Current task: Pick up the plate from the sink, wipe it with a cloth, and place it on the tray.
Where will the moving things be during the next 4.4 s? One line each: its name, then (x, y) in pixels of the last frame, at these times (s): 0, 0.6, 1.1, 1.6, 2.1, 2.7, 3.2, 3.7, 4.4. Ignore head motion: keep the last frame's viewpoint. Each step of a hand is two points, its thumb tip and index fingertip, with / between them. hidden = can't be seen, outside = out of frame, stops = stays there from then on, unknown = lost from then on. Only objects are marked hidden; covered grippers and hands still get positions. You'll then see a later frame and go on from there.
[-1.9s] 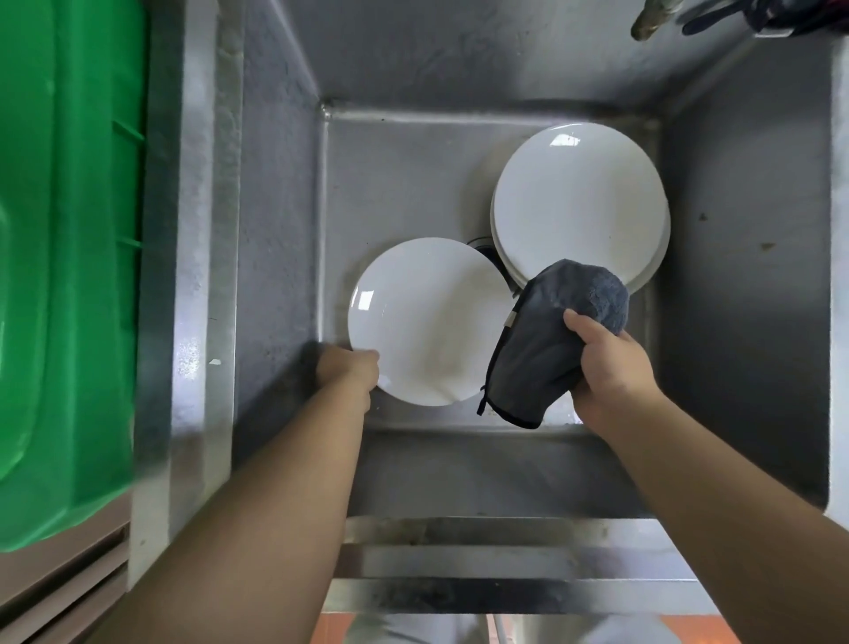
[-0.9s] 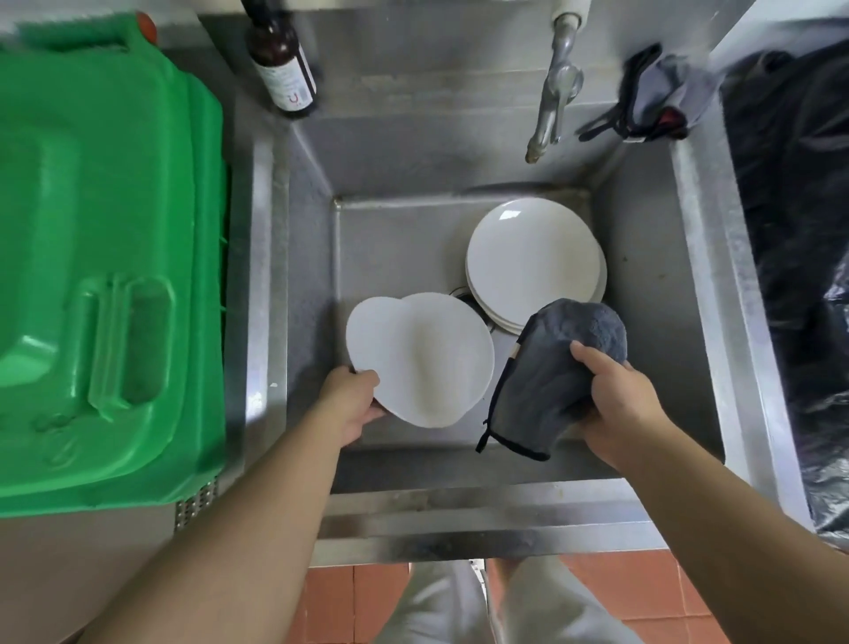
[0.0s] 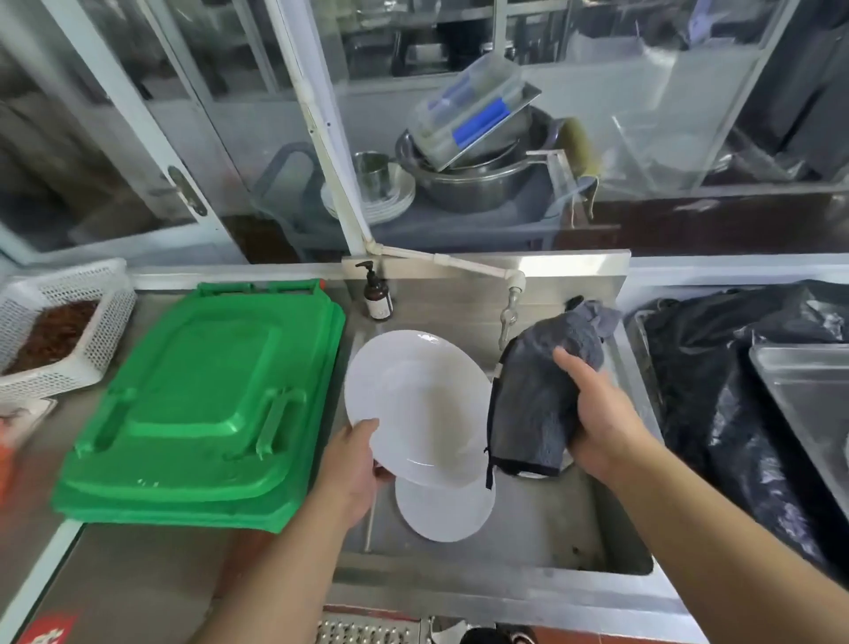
white plate: (422, 408) (475, 282) (456, 223) (430, 206) (452, 191) (396, 122) (417, 168) (424, 153) (421, 163)
dark grey cloth: (540, 392) (437, 242) (352, 95) (456, 94) (422, 34) (536, 219) (571, 189) (577, 183) (576, 204)
left hand: (377, 423)/(384, 414) (385, 295)/(410, 294) (345, 219)/(374, 205) (346, 222)/(377, 224) (347, 219)/(377, 211) (321, 181)/(335, 159) (304, 147)/(340, 153) (320, 139)/(337, 146) (337, 203)/(353, 178)
right hand: (550, 351)/(549, 352) (434, 280)/(419, 263) (322, 152)/(304, 62) (408, 106)/(424, 48) (396, 60)/outside (522, 148)/(516, 154) (538, 130)/(540, 120) (556, 98)/(569, 90) (543, 136)/(555, 129)

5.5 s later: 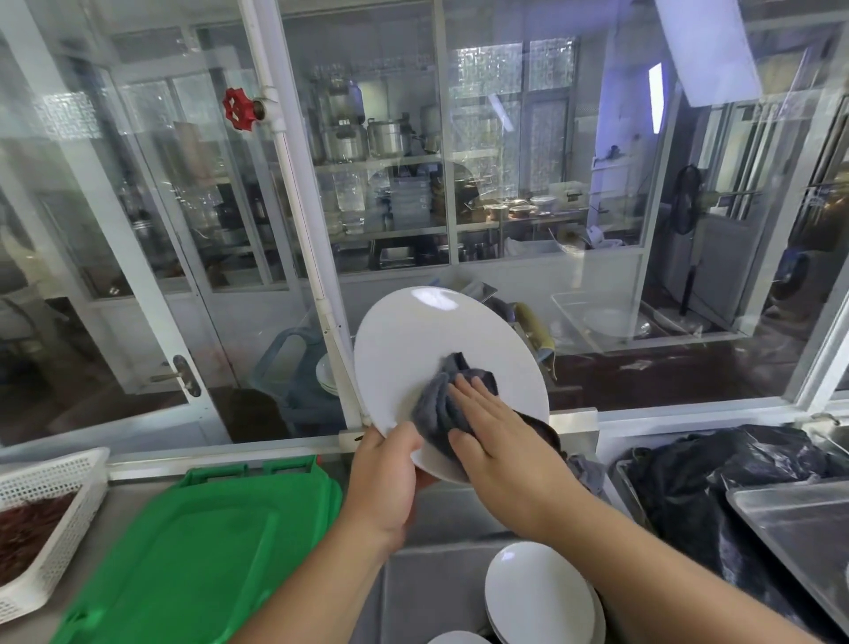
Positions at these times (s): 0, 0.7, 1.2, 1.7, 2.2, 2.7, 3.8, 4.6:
white plate: (448, 381) (468, 389) (491, 395) (432, 357) (441, 344) (442, 367) (459, 357) (458, 381)
dark grey cloth: (458, 405) (491, 355) (436, 296) (540, 374) (519, 431) (564, 387) (546, 423) (510, 482)
left hand: (414, 441)/(434, 399) (420, 440)/(429, 421) (436, 449)/(450, 417) (403, 433)/(407, 398) (437, 447)/(443, 399) (372, 360)/(384, 354) (404, 383)/(406, 370) (403, 402)/(412, 397)
right hand: (455, 422)/(446, 372) (484, 373)/(476, 332) (434, 312)/(423, 269) (519, 320)/(516, 330) (504, 385)/(492, 382) (533, 336)/(532, 336) (531, 383)/(533, 385) (511, 430)/(497, 441)

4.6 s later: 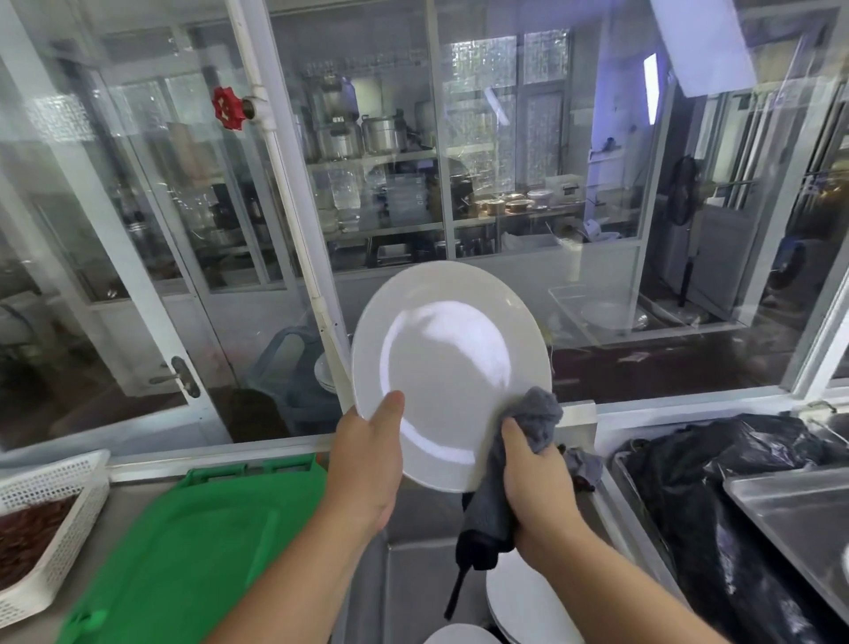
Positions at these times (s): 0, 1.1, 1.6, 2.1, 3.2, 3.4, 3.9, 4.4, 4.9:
white plate: (451, 376) (469, 437) (469, 400) (474, 416) (463, 435) (463, 439) (454, 426) (426, 383) (453, 398)
dark grey cloth: (504, 475) (603, 463) (589, 459) (600, 463) (360, 385) (383, 339) (525, 365) (526, 442) (573, 391)
left hand: (397, 398)/(405, 392) (383, 455)/(410, 410) (371, 404)/(350, 355) (407, 407)/(420, 399) (431, 444)/(442, 434) (432, 430)/(440, 402) (427, 437)/(429, 404) (407, 406)/(392, 380) (373, 380)/(389, 371)
right hand: (505, 424)/(491, 435) (552, 369)/(520, 385) (558, 388)/(526, 379) (559, 397)/(528, 395) (371, 381)/(354, 353) (403, 326)/(390, 306) (509, 317)/(502, 316) (515, 383)/(479, 396) (555, 341)/(536, 364)

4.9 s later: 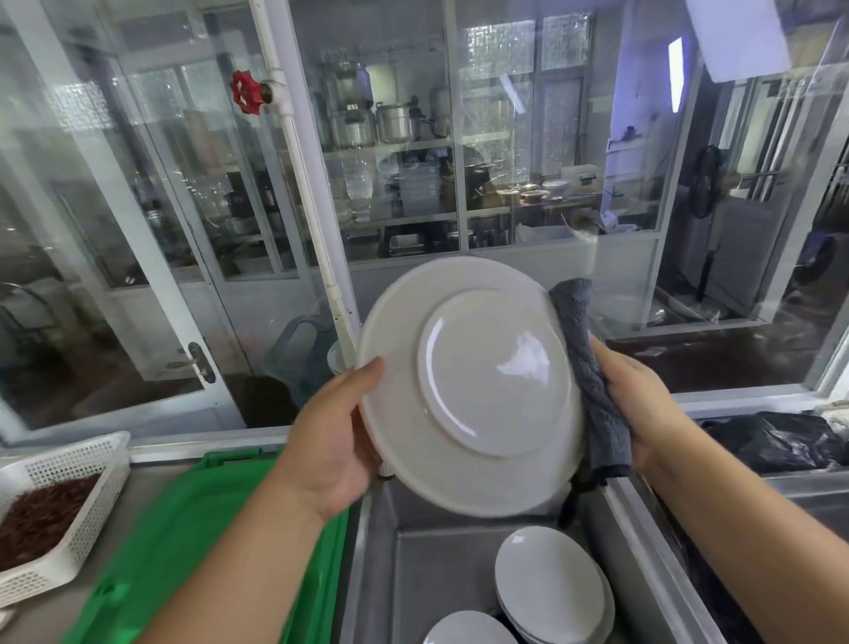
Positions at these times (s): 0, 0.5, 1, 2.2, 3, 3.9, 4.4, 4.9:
white plate: (471, 386) (487, 414) (473, 402) (476, 396) (440, 334) (493, 351) (508, 424) (494, 423)
dark grey cloth: (593, 382) (588, 370) (558, 395) (469, 367) (547, 399) (581, 423) (625, 491) (590, 519)
left hand: (393, 366)/(408, 359) (430, 388)/(439, 377) (424, 383)/(427, 372) (437, 387)/(447, 373) (413, 351)/(409, 330) (463, 414)/(433, 431) (438, 476)/(481, 439) (365, 408)/(382, 396)
right hand: (576, 332)/(555, 355) (565, 314)/(554, 323) (563, 404)/(575, 362) (469, 395)/(452, 346) (558, 343)/(548, 362) (600, 336)/(543, 373) (598, 396)/(559, 405) (584, 421)/(550, 407)

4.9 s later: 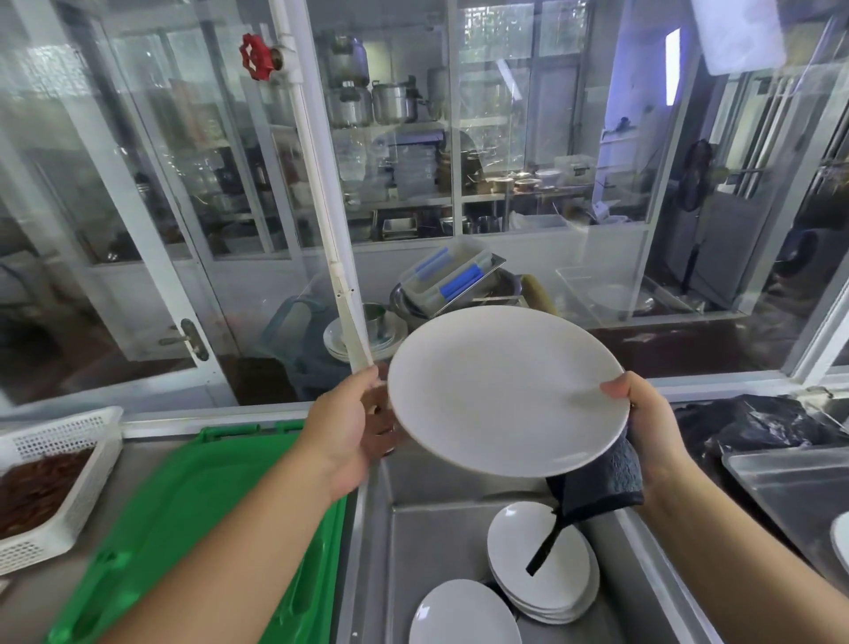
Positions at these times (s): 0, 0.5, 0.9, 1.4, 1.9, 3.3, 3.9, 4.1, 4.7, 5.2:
white plate: (508, 390) (467, 434) (538, 486) (816, 618) outside outside outside outside outside outside
dark grey cloth: (600, 478) (563, 520) (659, 586) outside outside outside outside outside outside outside
left hand: (381, 375)/(397, 365) (370, 402)/(389, 404) (443, 432)/(460, 429) (685, 508)/(707, 503) outside outside outside outside (844, 547)/outside (835, 542)/(836, 537)
right hand: (596, 388)/(563, 375) (547, 437)/(542, 428) (629, 517)/(642, 504) outside outside outside outside outside outside outside

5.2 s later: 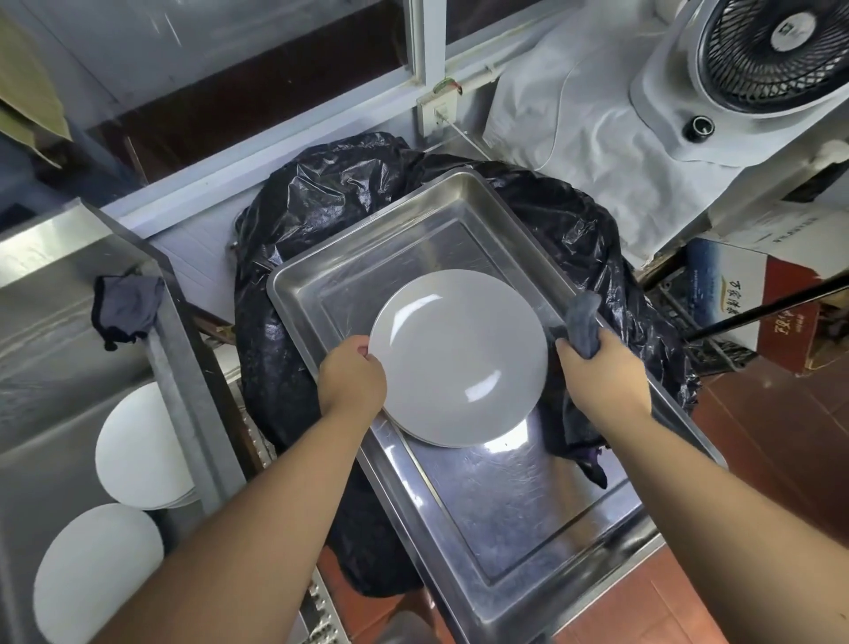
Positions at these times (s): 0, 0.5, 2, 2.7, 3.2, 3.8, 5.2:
dark grey cloth: (576, 385) (589, 405) outside outside outside outside (127, 559)
left hand: (362, 358)/(374, 344) (363, 374)/(358, 344) outside outside outside outside (59, 616)/(66, 610)
right hand: (564, 340)/(577, 351) (581, 353)/(588, 369) outside outside outside outside/(25, 610) (110, 542)/(130, 526)

